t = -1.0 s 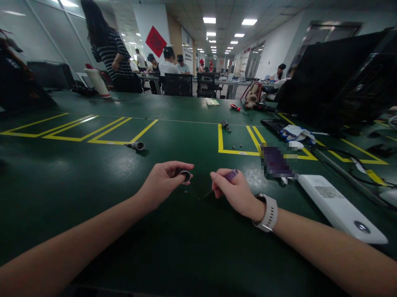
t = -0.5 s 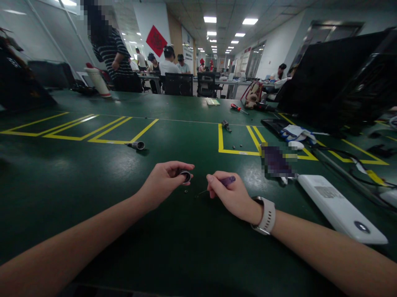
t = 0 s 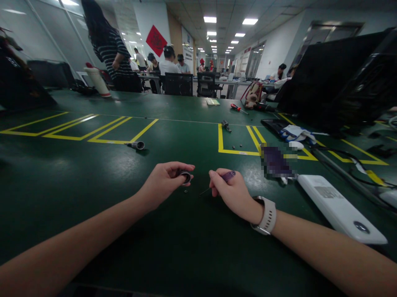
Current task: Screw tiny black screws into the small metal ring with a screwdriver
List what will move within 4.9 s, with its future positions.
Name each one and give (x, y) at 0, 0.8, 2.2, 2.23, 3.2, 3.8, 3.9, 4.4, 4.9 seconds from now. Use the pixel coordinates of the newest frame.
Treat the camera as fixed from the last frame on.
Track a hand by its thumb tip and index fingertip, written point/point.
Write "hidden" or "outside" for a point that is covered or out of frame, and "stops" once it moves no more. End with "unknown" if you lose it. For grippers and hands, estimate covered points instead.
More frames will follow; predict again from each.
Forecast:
small metal ring connector: (185, 177) (188, 173) (182, 168) (181, 167) (185, 168) (189, 175) (189, 176) (186, 178) (189, 169)
purple-handled screwdriver: (223, 179) (230, 186) (221, 180) (220, 178) (210, 196) (213, 193) (213, 193) (210, 197) (222, 176)
left hand: (191, 177)/(196, 169) (192, 176)/(190, 165) (187, 169)/(187, 162) (187, 169)/(187, 161) (187, 170)/(185, 162) (191, 177)/(193, 169) (191, 177)/(194, 170) (189, 177)/(192, 171) (191, 177)/(193, 164)
right hand: (209, 172)/(210, 189) (218, 177)/(214, 191) (208, 179)/(207, 185) (207, 179)/(206, 184) (199, 197)/(201, 201) (202, 194)/(201, 193) (202, 194)/(200, 193) (199, 198)/(196, 196) (211, 176)/(209, 178)

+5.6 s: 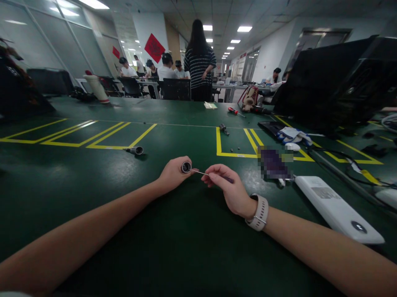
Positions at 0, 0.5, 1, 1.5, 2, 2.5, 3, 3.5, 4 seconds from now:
small metal ring connector: (186, 167) (187, 172) (185, 170) (188, 172) (189, 176) (191, 178) (190, 177) (189, 174) (188, 173)
purple-handled screwdriver: (218, 177) (210, 183) (209, 181) (213, 180) (210, 178) (214, 182) (210, 177) (210, 178) (213, 179)
left hand: (198, 170)/(189, 171) (197, 171)/(190, 174) (198, 174)/(189, 175) (196, 172)/(190, 174) (197, 176)/(192, 178) stops
right hand: (210, 175)/(206, 173) (202, 184)/(198, 183) (203, 184)/(198, 181) (205, 181)/(200, 181) (210, 175)/(207, 178) (205, 183)/(201, 185) (212, 174)/(208, 178) (210, 175)/(205, 178) (208, 178)/(202, 180)

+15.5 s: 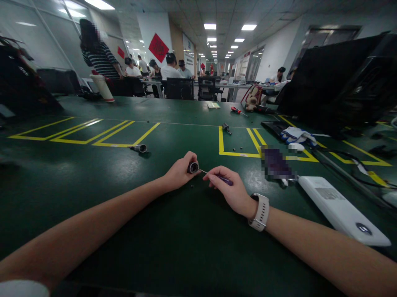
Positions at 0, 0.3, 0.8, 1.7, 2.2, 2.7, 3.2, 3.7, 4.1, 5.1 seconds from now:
left hand: (200, 173)/(197, 164) (200, 173)/(196, 171) (200, 170)/(194, 171) (198, 170)/(193, 171) (199, 170)/(194, 171) (201, 172)/(195, 173) (199, 170)/(194, 171) (197, 170)/(196, 172) (198, 172)/(198, 171) (201, 172)/(198, 165)
right hand: (210, 176)/(206, 180) (209, 178)/(204, 182) (211, 174)/(208, 176) (212, 174)/(209, 177) (213, 172)/(210, 176) (213, 172)/(209, 175) (216, 171)/(213, 174) (218, 171)/(217, 176) (213, 174)/(212, 181) (211, 177)/(205, 177)

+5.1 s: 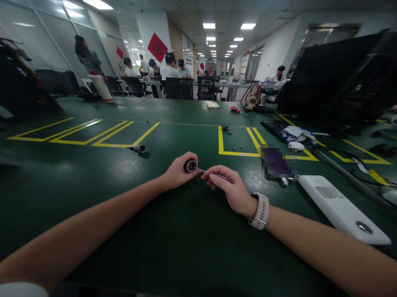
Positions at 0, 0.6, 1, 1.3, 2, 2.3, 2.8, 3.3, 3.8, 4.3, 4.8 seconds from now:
left hand: (201, 172)/(197, 165) (201, 175)/(200, 165) (201, 174)/(201, 163) (201, 171)/(193, 171) (199, 168)/(190, 170) (199, 168)/(190, 170) (199, 169)/(191, 171) (200, 168)/(191, 170) (199, 168)/(192, 171) (200, 171)/(191, 173) (198, 171)/(193, 174)

